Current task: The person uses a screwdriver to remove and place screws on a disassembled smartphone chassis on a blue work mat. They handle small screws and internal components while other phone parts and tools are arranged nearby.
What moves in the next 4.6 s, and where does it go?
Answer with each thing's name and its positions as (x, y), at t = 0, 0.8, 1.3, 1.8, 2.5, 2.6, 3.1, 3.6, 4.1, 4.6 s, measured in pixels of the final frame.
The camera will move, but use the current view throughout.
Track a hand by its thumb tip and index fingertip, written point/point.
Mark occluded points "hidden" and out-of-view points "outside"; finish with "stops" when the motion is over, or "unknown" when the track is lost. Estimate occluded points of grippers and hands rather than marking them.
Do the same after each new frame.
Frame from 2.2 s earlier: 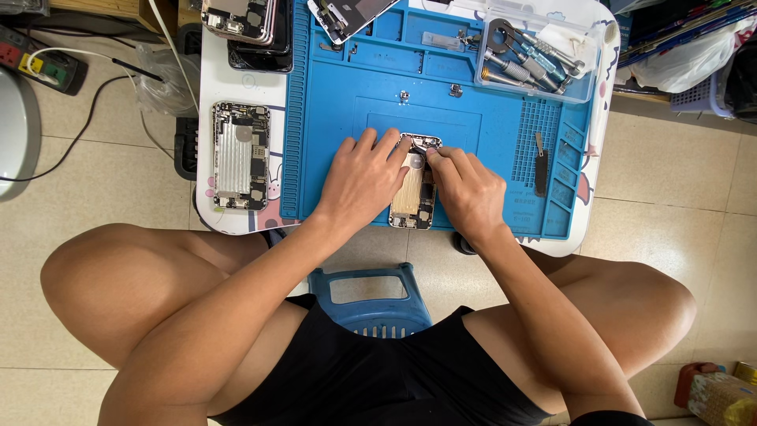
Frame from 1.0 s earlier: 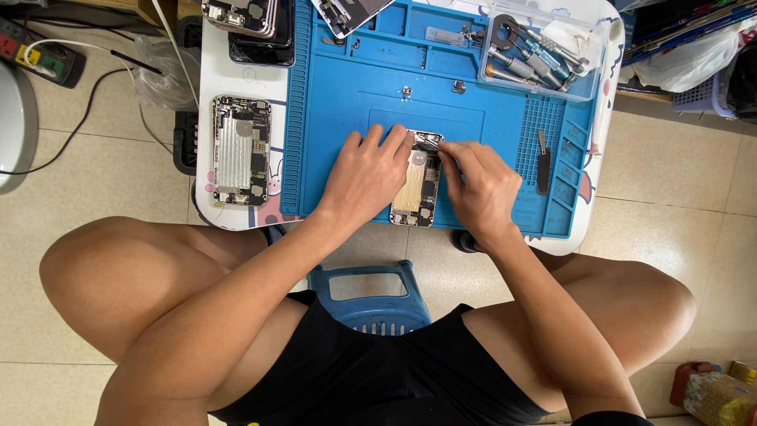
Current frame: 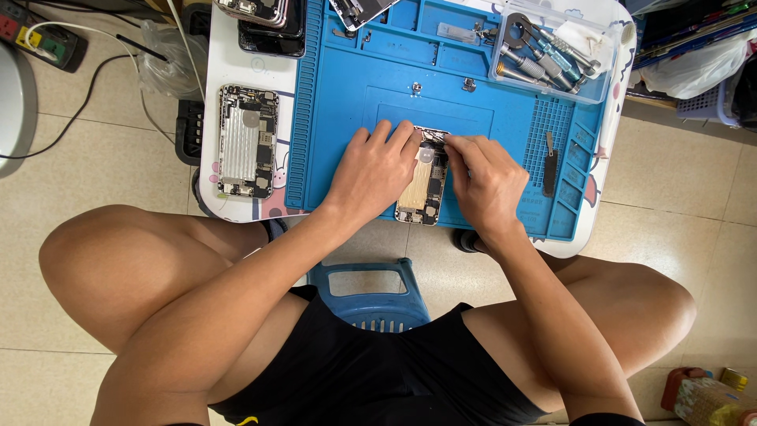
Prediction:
metal tweezers: (441, 138) (441, 141) (434, 141) (434, 141) (437, 140) (438, 140) (470, 138) (492, 135) (493, 94) (481, 85)
left hand: (413, 158)/(414, 135) (411, 159)/(413, 135) (412, 159)/(412, 132) (412, 159)/(413, 133) (412, 158)/(414, 135) (412, 158)/(414, 135) (411, 160)/(414, 136) (413, 153)/(411, 132) (414, 129)/(405, 138) (420, 126)/(408, 134)
right hand: (452, 141)/(447, 141) (452, 141)/(448, 141) (446, 140)/(442, 139) (447, 141)/(443, 140) (452, 141)/(445, 140) (451, 141)/(445, 139) (471, 132)/(464, 125) (496, 117)/(502, 97) (468, 90)/(466, 84) (458, 85)/(457, 79)

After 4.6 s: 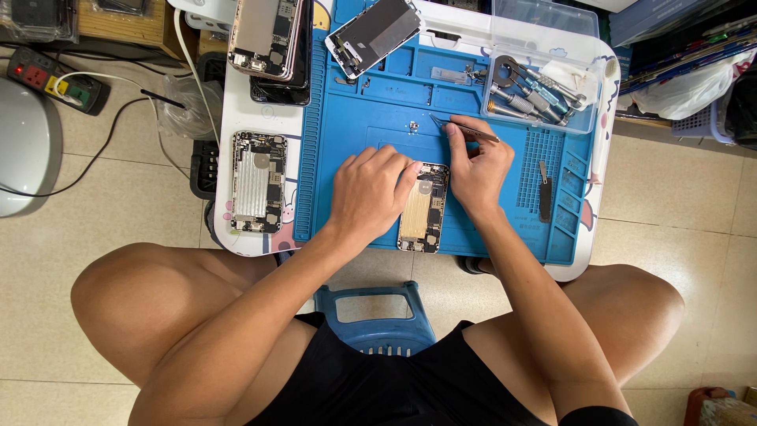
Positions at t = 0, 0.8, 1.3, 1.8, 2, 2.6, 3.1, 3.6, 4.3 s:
metal tweezers: (471, 130) (482, 172) (520, 194) (538, 202) (521, 196) (513, 179) stops
light blue precision screwdriver: (539, 91) (539, 91) (539, 91) (539, 91) (539, 91) (539, 91) (561, 87) (517, 157) (541, 155)
left hand: (417, 165)/(408, 171) (417, 141)/(418, 132) (419, 146)/(421, 138) (434, 155)/(435, 148) (440, 160)/(441, 153) (442, 170)/(439, 165) (440, 167)/(441, 163) (447, 174)/(448, 170) (450, 179)/(448, 176)
right hand: (452, 124)/(451, 118) (443, 151)/(442, 147) (456, 164)/(455, 159) (504, 172)/(496, 165) (500, 177)/(494, 167) (567, 103)/(570, 101) (572, 99)/(579, 94) (516, 154)/(512, 151) (531, 150)/(518, 155)

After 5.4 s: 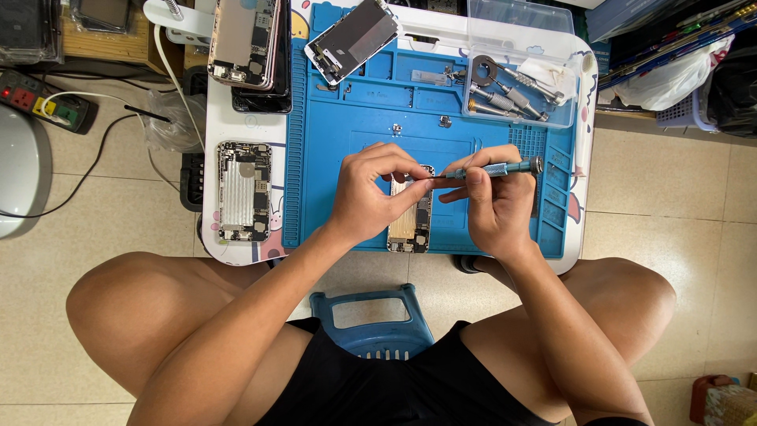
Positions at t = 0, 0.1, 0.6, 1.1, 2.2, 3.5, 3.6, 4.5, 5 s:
light blue precision screwdriver: (491, 170) (491, 170) (490, 169) (479, 152) (435, 154) (426, 158) (426, 157) (411, 162) (410, 162)
left hand: (429, 181)/(429, 178) (429, 181)/(429, 178) (429, 180)/(427, 176) (401, 177)/(402, 165) (399, 191)/(399, 174) (400, 191)/(396, 180) (399, 190)/(395, 180) (398, 190)/(398, 175) (399, 190)/(398, 173)
right hand: (473, 168)/(469, 171) (472, 168)/(468, 170) (471, 167)/(467, 170) (464, 149)/(460, 151) (420, 156)/(423, 156) (414, 159)/(417, 159) (412, 157)/(414, 158) (416, 141)/(410, 136) (409, 140)/(411, 137)

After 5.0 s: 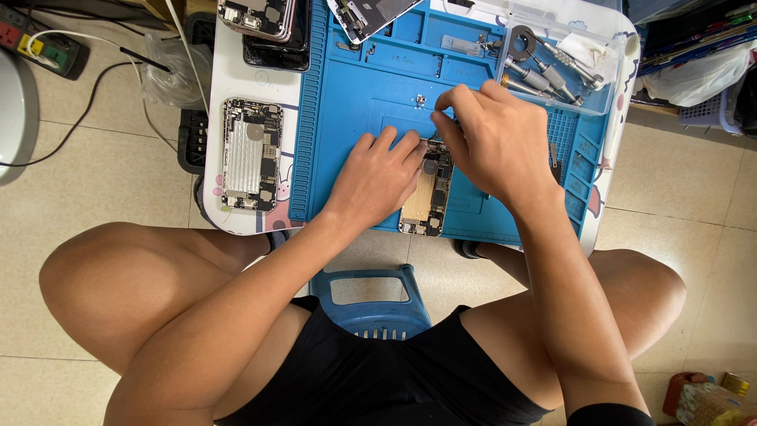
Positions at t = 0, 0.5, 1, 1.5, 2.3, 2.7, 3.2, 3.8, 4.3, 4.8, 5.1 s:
right hand: (439, 111)/(443, 107) (453, 117)/(449, 111) (442, 104)/(447, 110) (437, 108)/(448, 106) (434, 108)/(449, 112) (434, 109)/(449, 115) (436, 111)/(447, 111) (442, 111)/(442, 113) (442, 118)/(439, 115) stops

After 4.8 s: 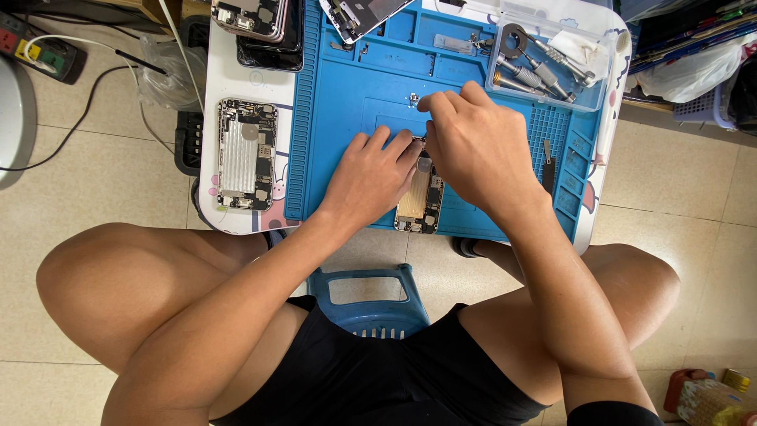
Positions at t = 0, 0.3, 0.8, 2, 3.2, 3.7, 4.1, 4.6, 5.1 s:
light blue precision screwdriver: hidden hidden hidden (486, 126) (466, 105) (466, 103) (495, 117) (501, 132) (506, 136)
left hand: (414, 164)/(414, 148) (412, 168)/(414, 154) (413, 168)/(411, 149) (409, 166)/(417, 145) (410, 166)/(414, 145) (411, 153)/(414, 141) (430, 131)/(436, 112) (446, 146)/(453, 137) (445, 149)/(449, 145)
right hand: (430, 120)/(432, 115) (431, 115)/(440, 115) (439, 114)/(444, 118) (479, 119)/(485, 102) (457, 99)/(456, 90) (458, 98)/(455, 90) (506, 105)/(482, 112) (511, 122)/(490, 130) (520, 125)/(496, 131)

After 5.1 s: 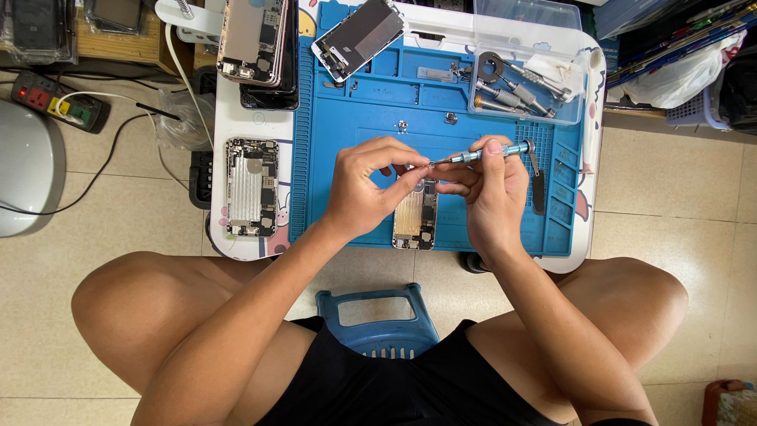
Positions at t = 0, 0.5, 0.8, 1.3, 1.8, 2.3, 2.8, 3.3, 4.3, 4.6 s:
light blue precision screwdriver: (484, 154) (482, 155) (481, 154) (481, 155) (480, 154) (453, 148) (437, 145) (435, 145) (423, 146) (420, 146)
left hand: (427, 169)/(429, 166) (420, 166)/(427, 163) (421, 165)/(427, 161) (422, 166)/(427, 162) (423, 168)/(425, 146) (403, 190)/(400, 159) stops
right hand: (495, 143)/(475, 150) (488, 147)/(471, 152) (488, 145)/(471, 150) (487, 146)/(469, 151) (488, 145)/(471, 151) (435, 146)/(437, 150) (421, 147)/(423, 149) (420, 149)/(422, 150) (418, 137)/(411, 138) (418, 134)/(414, 130)

